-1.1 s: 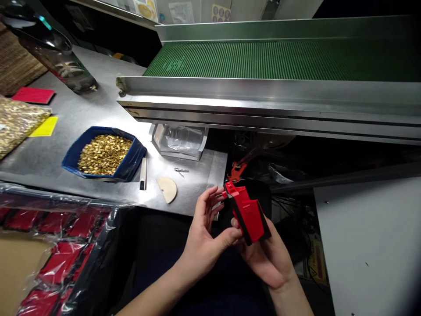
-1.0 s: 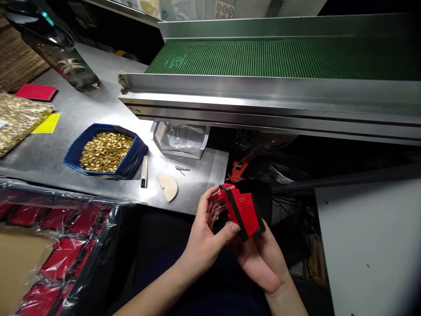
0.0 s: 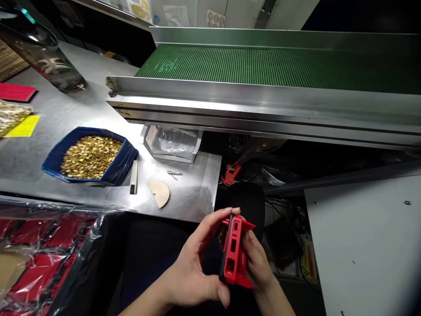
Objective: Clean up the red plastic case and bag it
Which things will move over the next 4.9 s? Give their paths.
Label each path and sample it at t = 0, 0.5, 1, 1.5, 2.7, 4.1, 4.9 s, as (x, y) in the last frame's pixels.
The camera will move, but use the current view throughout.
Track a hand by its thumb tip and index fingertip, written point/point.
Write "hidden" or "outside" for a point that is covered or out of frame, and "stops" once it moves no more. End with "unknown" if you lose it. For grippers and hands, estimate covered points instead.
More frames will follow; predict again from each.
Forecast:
red and black plastic case: (236, 252) (208, 309) outside outside (208, 311) outside (195, 313)
small metal nail clipper: (174, 174) (174, 174) (174, 174) (174, 174) (174, 174) (174, 174) (198, 191)
left hand: (226, 309)/(229, 213) (185, 285)/(221, 255) outside/(231, 288) outside/(229, 272) outside/(226, 263) outside/(217, 269) outside/(211, 257)
right hand: (242, 232)/(228, 220) (240, 258)/(234, 252) (222, 282)/(211, 288) (225, 274)/(213, 287) (225, 271)/(206, 275) (204, 201)/(201, 200) (199, 193)/(200, 194)

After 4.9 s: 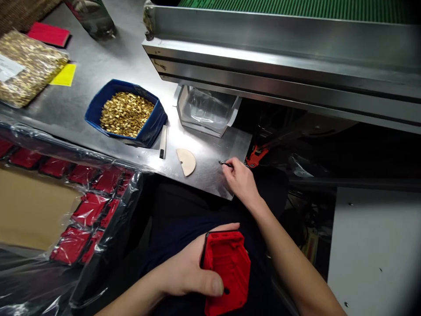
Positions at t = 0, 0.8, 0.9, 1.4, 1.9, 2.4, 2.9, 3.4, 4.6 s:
red and black plastic case: (226, 270) (229, 256) (230, 257) (232, 263) (231, 263) (231, 263) (232, 261) (232, 251) (231, 237)
small metal nail clipper: (226, 164) (229, 233) (230, 234) (233, 234) (227, 234) (240, 225) (222, 171) (223, 166) (223, 166)
left hand: (219, 294)/(237, 227) (241, 254)/(243, 246) (242, 259)/(244, 248) (241, 266)/(243, 259) (238, 260)/(244, 257) (237, 259)/(246, 259) (244, 281)/(237, 219) (235, 231)/(234, 219) (233, 227)/(240, 221)
right hand: (226, 166)/(226, 167) (236, 244)/(229, 231) (237, 246)/(230, 231) (245, 246)/(236, 233) (240, 247)/(231, 232) (250, 232)/(244, 220) (222, 174)/(223, 170) (224, 170)/(224, 165) (231, 237)/(226, 247)

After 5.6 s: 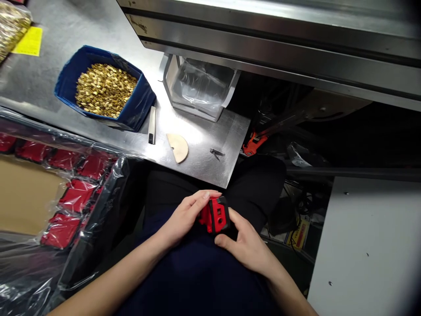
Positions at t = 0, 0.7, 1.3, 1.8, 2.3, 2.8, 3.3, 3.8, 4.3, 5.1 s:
red and black plastic case: (214, 215) (218, 220) (212, 217) (228, 217) (210, 227) (166, 238) (179, 225) (183, 225) stops
beige half-round sponge: (178, 147) (178, 147) (178, 147) (178, 147) (178, 147) (172, 144) (211, 198) (195, 220) (188, 220) (192, 230)
left hand: (211, 194)/(222, 198) (214, 197)/(229, 191) (214, 193)/(225, 190) (221, 255)/(217, 190) (181, 187)/(197, 182) (145, 207)/(172, 209) (167, 200)/(183, 196) (182, 196)/(195, 199) stops
right hand: (216, 231)/(211, 219) (216, 219)/(216, 222) (216, 212)/(213, 224) (239, 200)/(229, 208) (213, 209)/(206, 214) (172, 153)/(183, 139) (206, 204)/(204, 196) (194, 231)/(202, 228) (191, 231)/(201, 229) (195, 231)/(202, 230)

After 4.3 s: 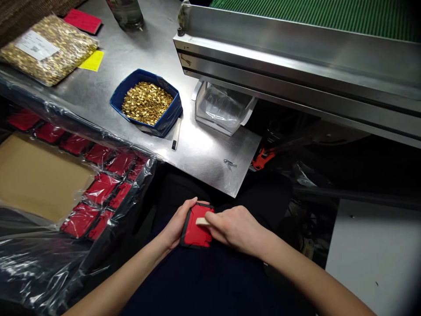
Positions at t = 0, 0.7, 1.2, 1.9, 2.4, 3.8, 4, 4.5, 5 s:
red and black plastic case: (197, 226) (194, 225) (191, 223) (191, 223) (192, 223) (185, 210) (188, 210) (197, 209) (196, 216)
beige half-round sponge: (204, 221) (206, 232) (209, 221) (202, 228) (204, 231) (203, 149) stops
orange air blow gun: (262, 159) (262, 159) (262, 159) (262, 159) (262, 159) (263, 156) (261, 159) (259, 201) (230, 224)
left hand: (198, 199)/(209, 206) (197, 198)/(208, 205) (196, 197)/(207, 205) (198, 197)/(208, 206) (198, 196)/(208, 205) (174, 190)/(194, 192) (177, 190)/(196, 192) (186, 193)/(195, 189) (186, 199)/(194, 194)
right hand: (208, 231)/(216, 231) (210, 232)/(216, 232) (209, 229)/(215, 230) (211, 230)/(217, 231) (209, 230)/(215, 230) (256, 158)/(253, 150) (263, 163)/(257, 156) (268, 202)/(259, 192) (245, 232)/(246, 229)

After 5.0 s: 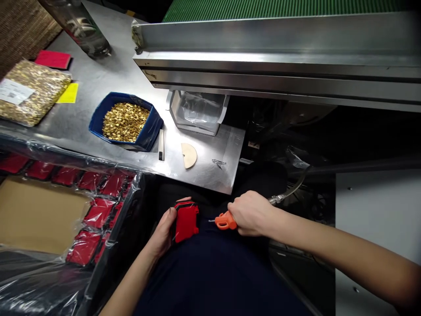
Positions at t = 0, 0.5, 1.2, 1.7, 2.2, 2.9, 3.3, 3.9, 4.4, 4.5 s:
red and black plastic case: (186, 221) (190, 229) (188, 215) (190, 213) (212, 190) (218, 170) (213, 172) stops
orange air blow gun: (226, 221) (237, 206) (246, 188) (247, 152) (252, 146) stops
small clear plastic bag: hidden hidden hidden hidden hidden hidden (199, 115) (221, 122) (197, 148) (196, 148)
left hand: (177, 207)/(188, 200) (197, 244)/(195, 197) (188, 232)/(202, 200) (183, 195)/(194, 193) (201, 175)/(206, 179) (200, 143)/(199, 148) (204, 103)/(200, 103) (209, 129)/(202, 146) (187, 145)/(170, 157) (181, 144)/(166, 157)
right hand: (242, 226)/(243, 224) (247, 212)/(257, 210) (252, 185)/(248, 181) (252, 150)/(245, 145) (226, 192)/(220, 210) (219, 178)/(218, 193) (251, 190)/(249, 197) (207, 148)/(212, 151) (212, 160)/(215, 169) (212, 159)/(212, 164)

